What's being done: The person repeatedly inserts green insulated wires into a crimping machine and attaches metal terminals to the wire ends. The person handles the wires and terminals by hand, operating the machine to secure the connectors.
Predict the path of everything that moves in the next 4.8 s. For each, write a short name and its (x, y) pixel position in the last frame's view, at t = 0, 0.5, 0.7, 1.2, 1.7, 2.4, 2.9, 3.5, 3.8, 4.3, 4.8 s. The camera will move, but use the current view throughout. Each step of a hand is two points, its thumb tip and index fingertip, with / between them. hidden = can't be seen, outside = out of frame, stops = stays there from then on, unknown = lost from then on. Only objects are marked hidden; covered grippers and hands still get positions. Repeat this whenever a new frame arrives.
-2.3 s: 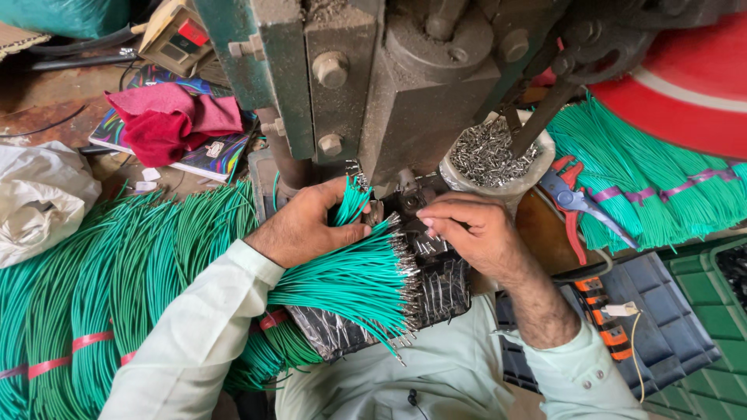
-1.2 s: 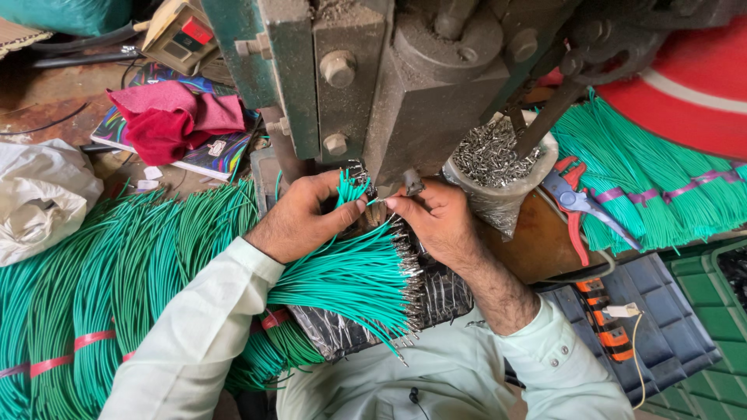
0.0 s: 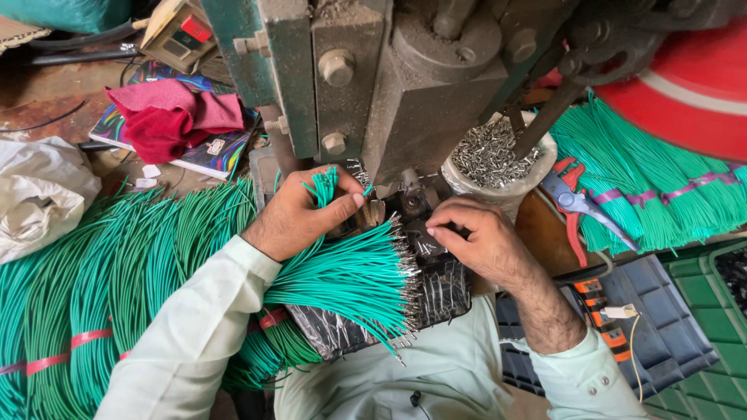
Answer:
left hand: (358, 204)/(357, 199) (350, 215)/(349, 210) (352, 215)/(351, 208) (355, 210)/(351, 207) (355, 208)/(360, 205) (351, 213)/(360, 199) (353, 212)/(357, 200) (363, 217)/(365, 208) (360, 214)/(364, 204) (358, 212)/(363, 205) (365, 233)/(364, 212)
right hand: (435, 233)/(434, 226) (398, 202)/(393, 197) (391, 201)/(391, 201) (396, 215)/(390, 205) (426, 246)/(428, 240) (391, 202)/(392, 202) (398, 213)/(392, 202) (431, 222)/(428, 217) (400, 201)/(397, 197) (391, 201)/(396, 202) (426, 229)/(423, 220)

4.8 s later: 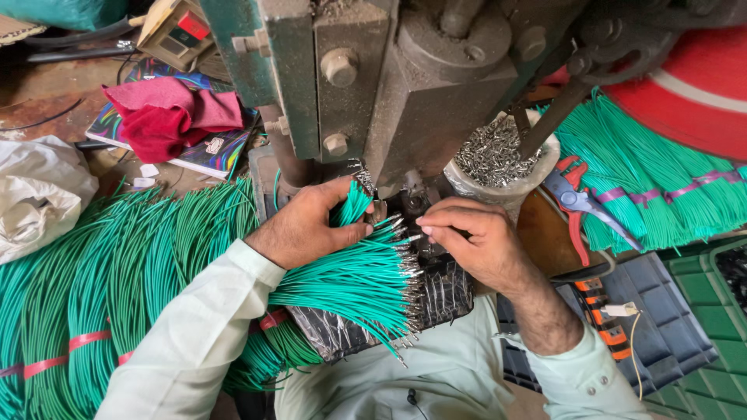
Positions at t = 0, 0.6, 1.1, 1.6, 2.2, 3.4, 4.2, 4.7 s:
left hand: (367, 234)/(365, 212) (363, 216)/(365, 206) (361, 209)/(365, 201) (360, 210)/(363, 201) (359, 211)/(366, 198) (358, 209)/(361, 201) (366, 228)/(363, 213) (366, 217)/(361, 210)
right hand: (428, 229)/(425, 220) (430, 215)/(424, 204) (394, 203)/(392, 198) (393, 203)/(397, 205) (394, 202)/(395, 201) (394, 203)/(394, 202) (428, 225)/(422, 217) (428, 204)/(418, 201)

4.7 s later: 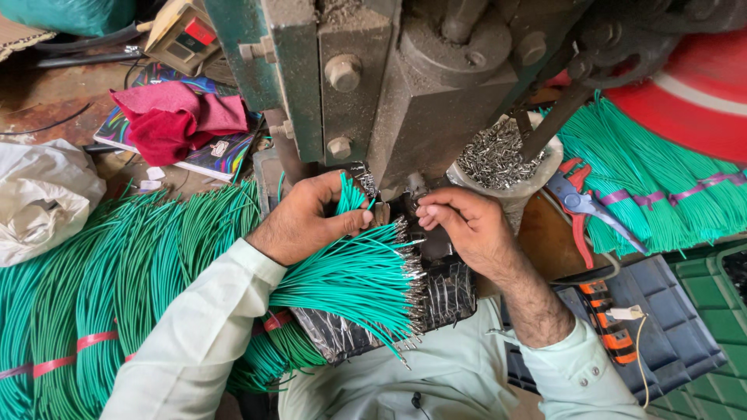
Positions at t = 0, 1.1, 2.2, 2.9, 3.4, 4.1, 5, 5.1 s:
right hand: (431, 207)/(421, 203) (396, 205)/(394, 201) (410, 207)/(402, 195) (395, 204)/(395, 204) (402, 212)/(394, 205) (444, 240)/(445, 235) (395, 204)/(395, 206) (395, 205)/(394, 204)

